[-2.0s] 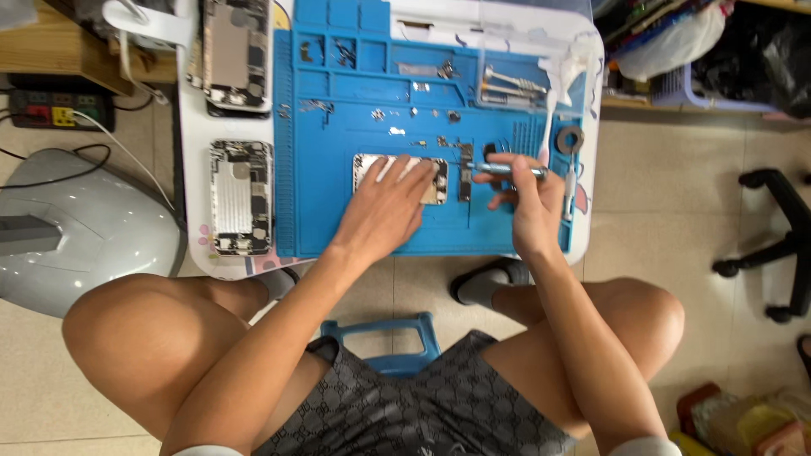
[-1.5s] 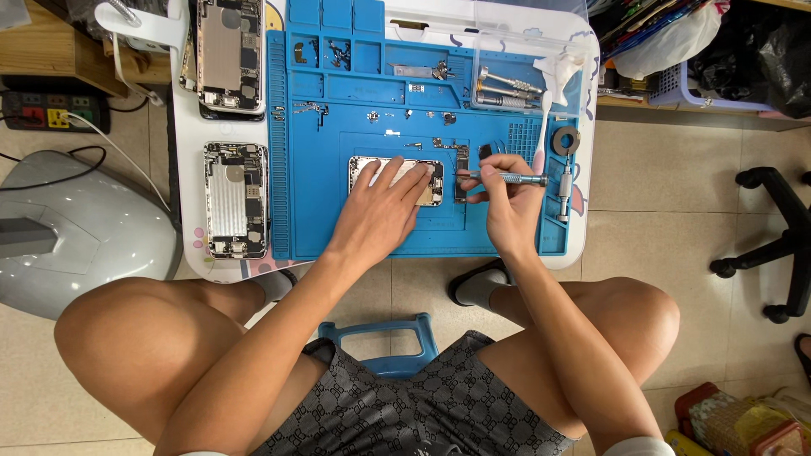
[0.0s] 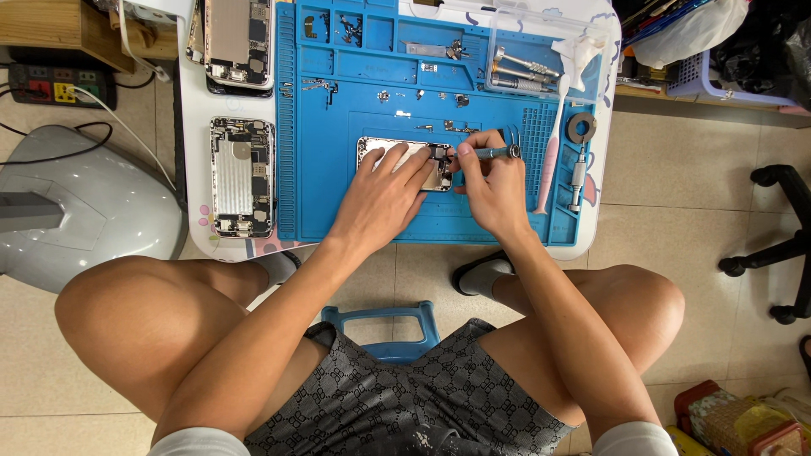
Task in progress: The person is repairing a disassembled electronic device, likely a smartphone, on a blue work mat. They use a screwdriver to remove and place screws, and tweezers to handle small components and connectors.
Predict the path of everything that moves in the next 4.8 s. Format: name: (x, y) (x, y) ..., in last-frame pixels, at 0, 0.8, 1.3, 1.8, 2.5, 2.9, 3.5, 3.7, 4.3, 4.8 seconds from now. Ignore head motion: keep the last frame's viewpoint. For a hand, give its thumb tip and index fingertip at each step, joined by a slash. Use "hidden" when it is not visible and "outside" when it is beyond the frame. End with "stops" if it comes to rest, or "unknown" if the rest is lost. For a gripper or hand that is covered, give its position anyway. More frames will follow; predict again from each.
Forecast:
left hand: (424, 192)/(431, 166) (418, 192)/(426, 170) (428, 184)/(437, 160) (417, 177)/(433, 159) (279, 149)/(258, 137) (74, 317)/(72, 332) (138, 314)/(92, 328) (149, 319)/(119, 343) (406, 214)/(411, 212) (425, 158)/(439, 156)
right hand: (465, 144)/(461, 153) (464, 144)/(460, 154) (462, 144)/(458, 158) (467, 142)/(461, 154) (455, 148)/(450, 159) (457, 147)/(447, 160) (455, 148)/(447, 164) (455, 149)/(448, 163) stops

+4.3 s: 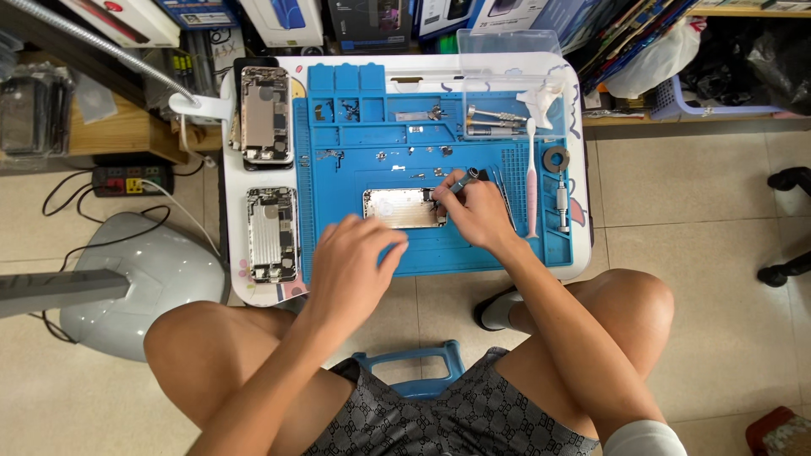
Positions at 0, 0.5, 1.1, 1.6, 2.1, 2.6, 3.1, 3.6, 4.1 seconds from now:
left hand: (400, 245)/(405, 244) (417, 199)/(429, 197) (412, 201)/(424, 202) (421, 209)/(425, 208) (429, 211)/(429, 203) (432, 212)/(431, 210) (431, 210)/(431, 211) (431, 210)/(431, 213) (429, 211)/(428, 204)
right hand: (439, 189)/(439, 203) (443, 183)/(442, 200) (445, 183)/(443, 195) (447, 181)/(443, 194) stops

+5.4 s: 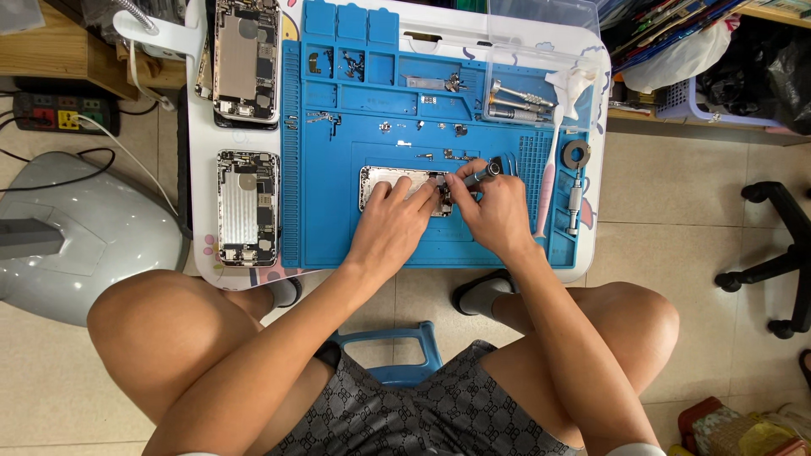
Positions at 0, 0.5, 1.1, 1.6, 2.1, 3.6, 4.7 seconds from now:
blue precision screwdriver: (475, 179) (472, 177) (470, 176) (469, 178) (466, 181) (447, 170) (446, 180)
right hand: (449, 174)/(457, 186) (447, 176)/(455, 187) (447, 175)/(453, 185) (446, 175)/(454, 187) (445, 178)/(454, 185) (448, 173)/(450, 168) (455, 182)/(461, 184)

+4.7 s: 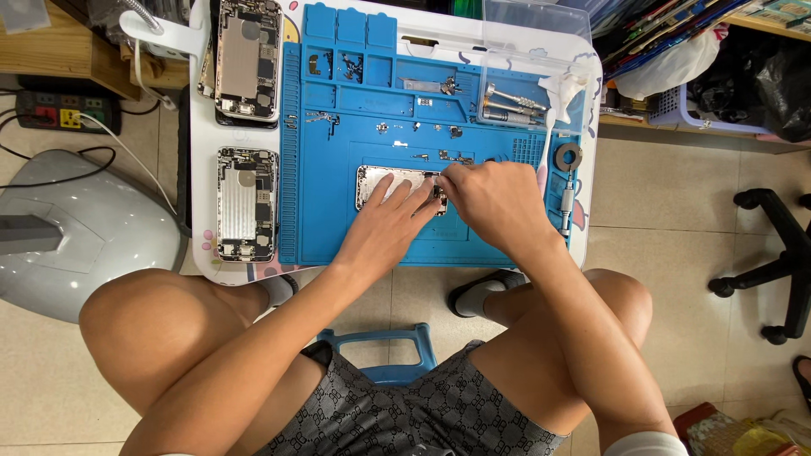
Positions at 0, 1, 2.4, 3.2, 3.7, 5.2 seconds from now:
blue precision screwdriver: (441, 179) (436, 184) (441, 176) (508, 185) (532, 178) (475, 171)
left hand: (411, 213)/(438, 199) (412, 214)/(438, 198) (411, 217)/(439, 197) (424, 221)/(438, 196) (422, 217)/(436, 190) (405, 209)/(416, 211)
right hand: (450, 181)/(456, 183) (446, 186)/(446, 184) (446, 177)/(450, 174) (493, 175)/(493, 170) (519, 168)/(518, 174) (459, 164)/(457, 174)

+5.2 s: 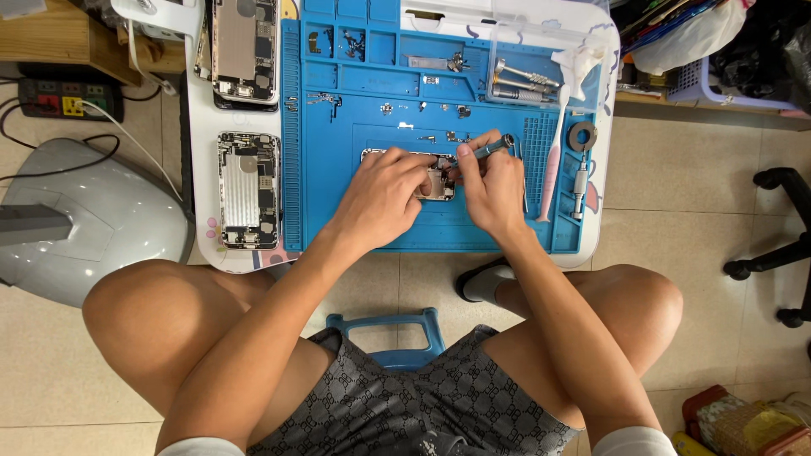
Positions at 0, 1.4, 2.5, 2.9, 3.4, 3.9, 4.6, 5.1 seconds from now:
blue precision screwdriver: (483, 152) (485, 152) (484, 152) (483, 153) (484, 150) (475, 151) (464, 151) (461, 150)
left hand: (411, 193)/(422, 195) (439, 180)/(437, 183) (442, 176)/(437, 181) (441, 176)/(438, 181) (441, 178)/(432, 183) (433, 181)/(432, 181) stops
right hand: (466, 145)/(464, 156) (466, 149)/(461, 160) (464, 150)/(461, 161) (464, 149)/(460, 159) (465, 148)/(462, 158) (456, 148)/(461, 155) (444, 149)/(454, 155) (442, 151)/(453, 156)

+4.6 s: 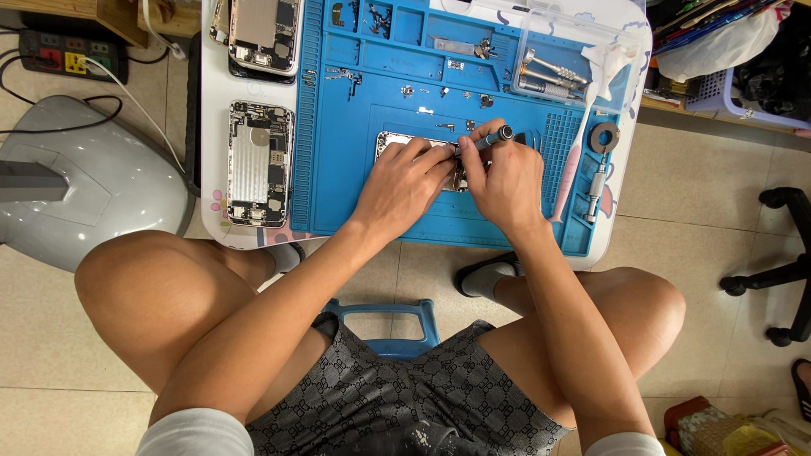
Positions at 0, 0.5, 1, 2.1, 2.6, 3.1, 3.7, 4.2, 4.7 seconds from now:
blue precision screwdriver: (484, 142) (481, 140) (481, 141) (477, 140) (469, 150) (460, 145) stops
right hand: (464, 138)/(474, 145) (463, 140)/(473, 146) (459, 142)/(472, 147) (456, 143)/(465, 116) (482, 130)/(471, 130) (473, 126)/(470, 138) (461, 131)/(461, 123) (461, 138)/(463, 131) (466, 134)/(470, 139)

